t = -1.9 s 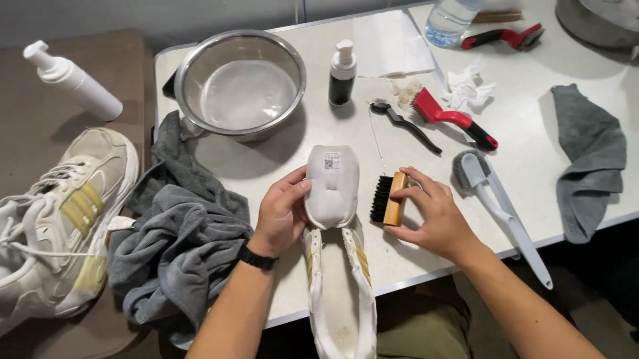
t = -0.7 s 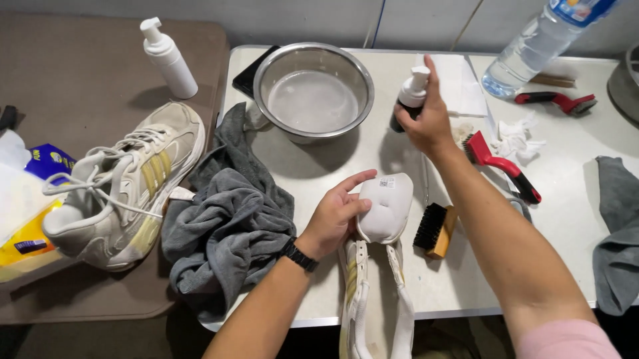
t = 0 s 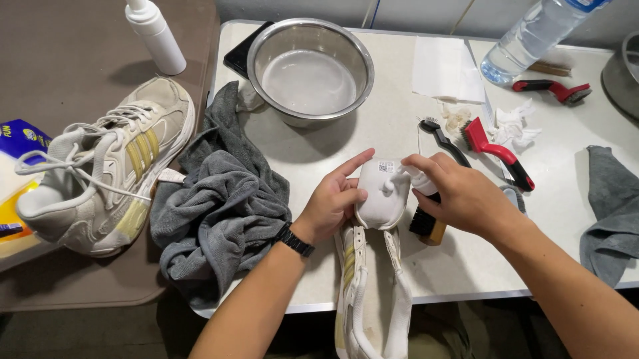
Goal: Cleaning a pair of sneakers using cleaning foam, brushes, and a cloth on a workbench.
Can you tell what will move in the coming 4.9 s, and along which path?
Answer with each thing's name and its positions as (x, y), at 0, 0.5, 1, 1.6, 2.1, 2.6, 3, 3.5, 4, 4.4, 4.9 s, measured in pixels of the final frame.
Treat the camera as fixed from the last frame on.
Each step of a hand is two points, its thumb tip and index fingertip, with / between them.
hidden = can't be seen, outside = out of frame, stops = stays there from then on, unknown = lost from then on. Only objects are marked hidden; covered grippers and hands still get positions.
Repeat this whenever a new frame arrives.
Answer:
wooden brush with black bristles: (429, 224) (429, 224) (429, 224) (468, 150) (311, 80) (339, 99) (369, 120) (378, 191) (375, 189) (372, 183) (373, 178)
black foam bottle with white pump: (423, 185) (428, 149) (410, 114) (395, 114) stops
left hand: (365, 197)/(370, 156) (362, 197)/(363, 157) (366, 195)/(372, 161) (366, 196)/(381, 159) (367, 195)/(383, 164) (368, 195)/(382, 164) (365, 193)/(374, 160) (365, 197)/(379, 161) (363, 201)/(380, 165) (358, 203)/(379, 164) (345, 169)/(380, 166)
right hand: (417, 194)/(407, 157) (415, 170)/(414, 109) (399, 125)/(433, 80) (455, 189)/(501, 113) (307, 101)/(325, 71) unknown

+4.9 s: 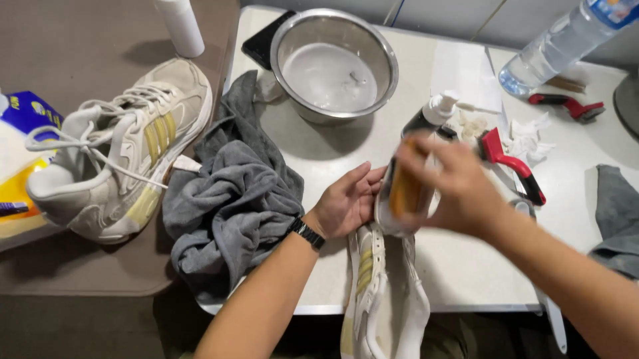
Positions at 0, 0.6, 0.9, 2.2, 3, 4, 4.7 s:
wooden brush with black bristles: (405, 182) (415, 196) (428, 195) (443, 215) (428, 159) (409, 164) (458, 148)
left hand: (368, 170)/(402, 170) (387, 184)/(401, 167) (389, 185)/(402, 166) (392, 188)/(403, 170) (396, 189)/(406, 160) (391, 191)/(404, 171) (378, 173)/(366, 174)
right hand: (401, 210)/(399, 147) (414, 229)/(414, 166) (421, 242)/(418, 175) (435, 254)/(434, 191) (410, 198)/(424, 134) (395, 180)/(430, 126) (442, 160)/(476, 113)

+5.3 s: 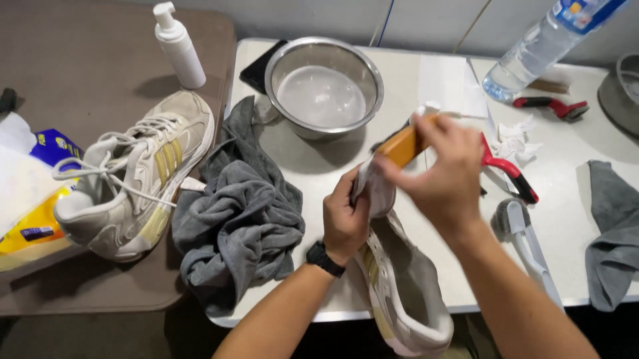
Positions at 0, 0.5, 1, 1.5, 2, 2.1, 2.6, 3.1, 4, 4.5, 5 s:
wooden brush with black bristles: (401, 146) (402, 146) (401, 139) (401, 141) (399, 144) (375, 198) (383, 201) (376, 165) (377, 168) (395, 179) (411, 213)
left hand: (367, 188)/(365, 165) (361, 184)/(365, 171) (362, 186)/(365, 175) (361, 185)/(361, 179) (349, 165)/(365, 157) (349, 161)/(366, 160) (352, 163)/(365, 155) (356, 167)/(373, 158) (359, 167)/(376, 160) (362, 168)/(377, 163) (359, 168)/(371, 162)
right hand: (372, 163)/(408, 114) (368, 174)/(401, 122) (367, 168)/(399, 116) (366, 169)/(399, 118) (377, 182)/(395, 128) (375, 219)/(361, 164) (390, 221)/(358, 171) (398, 213)/(359, 149) (393, 218)/(365, 149) (401, 223)/(378, 157) (427, 238)/(391, 178)

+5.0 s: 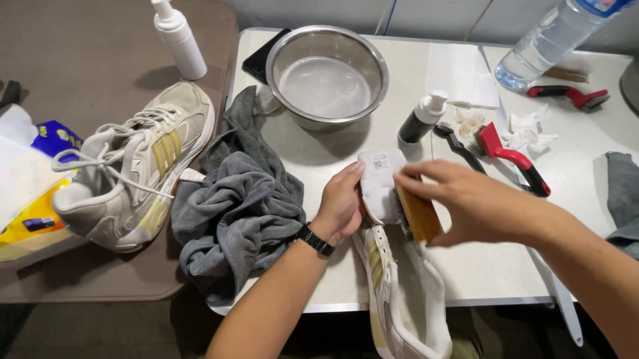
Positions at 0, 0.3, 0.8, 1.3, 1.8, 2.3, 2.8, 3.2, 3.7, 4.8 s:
unlaced white sneaker with gold stripes: (395, 249) (396, 249) (396, 251) (395, 254) (390, 253) (385, 254) (389, 259) (394, 260) (398, 263) (387, 257)
wooden brush with black bristles: (417, 209) (421, 213) (416, 175) (421, 218) (409, 207) (420, 158) (407, 189) (418, 161) (398, 190) (412, 220)
left hand: (365, 163)/(378, 157) (364, 163)/(377, 157) (367, 167)/(380, 160) (368, 165)/(378, 159) (363, 164)/(374, 159) (364, 162)/(377, 160) (367, 163)/(384, 165) (356, 154)/(391, 167) (352, 149)/(395, 165) (365, 168)/(375, 163)
right hand: (433, 236)/(397, 173) (439, 240)/(399, 174) (430, 215)/(410, 148) (434, 244)/(400, 179) (412, 233)/(401, 161) (409, 205)/(415, 133) (401, 228)/(401, 134) (397, 200)/(411, 120) (391, 222)/(385, 143) (416, 250)/(396, 162)

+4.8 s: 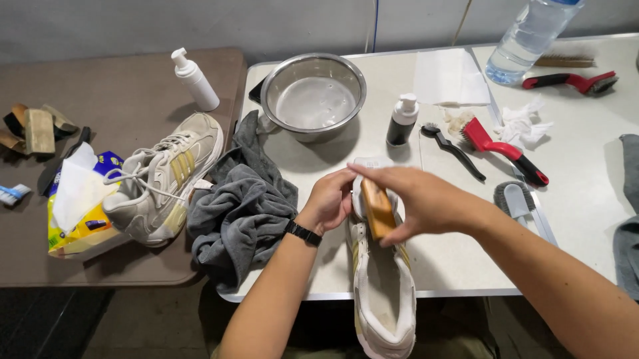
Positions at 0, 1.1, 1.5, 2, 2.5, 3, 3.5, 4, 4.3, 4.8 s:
wooden brush with black bristles: (376, 208) (366, 193) (369, 175) (382, 205) (393, 167) (383, 178) (378, 209) (361, 206) (363, 209) (393, 171)
left hand: (353, 171)/(364, 167) (332, 152)/(374, 171) (334, 152)/(375, 168) (346, 162)/(371, 167) (355, 175)/(366, 166) (357, 178)/(367, 169) (361, 177)/(373, 169) (337, 157)/(377, 175) (337, 160)/(376, 176) (361, 179)/(372, 167)
right hand: (385, 236)/(355, 158) (367, 221)/(345, 137) (366, 214)/(351, 132) (381, 234)/(361, 149) (388, 206)/(376, 133) (385, 227)/(358, 156) (384, 237)/(358, 163) (358, 226)/(343, 147) (369, 236)/(343, 155) (391, 210)/(380, 133)

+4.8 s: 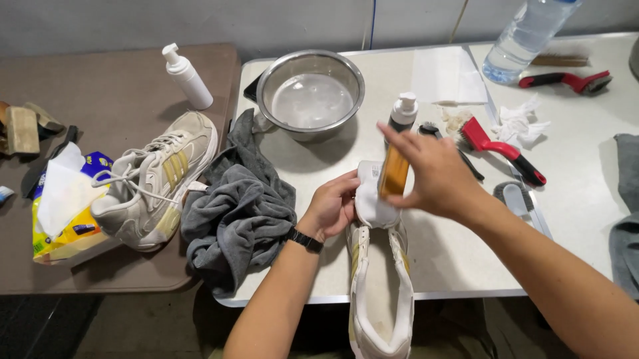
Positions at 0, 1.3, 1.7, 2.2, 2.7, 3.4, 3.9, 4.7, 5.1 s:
unlaced white sneaker with gold stripes: (378, 253) (378, 249) (381, 250) (377, 241) (367, 228) (364, 226) (365, 226) (365, 226) (366, 232)
wooden brush with black bristles: (393, 170) (384, 147) (375, 175) (377, 142) (365, 177) (368, 154) (377, 125) (385, 121) (395, 120)
left hand: (359, 177)/(370, 164) (359, 183)/(372, 167) (359, 184)/(370, 169) (359, 177)/(372, 161) (355, 163)/(368, 151) stops
right hand: (391, 209)/(380, 131) (373, 194)/(371, 117) (376, 200)/(362, 128) (376, 184)/(360, 114) (365, 197)/(349, 127) (375, 181)/(349, 112) (375, 162)/(370, 86) (380, 160)/(368, 90) (387, 150)/(383, 75)

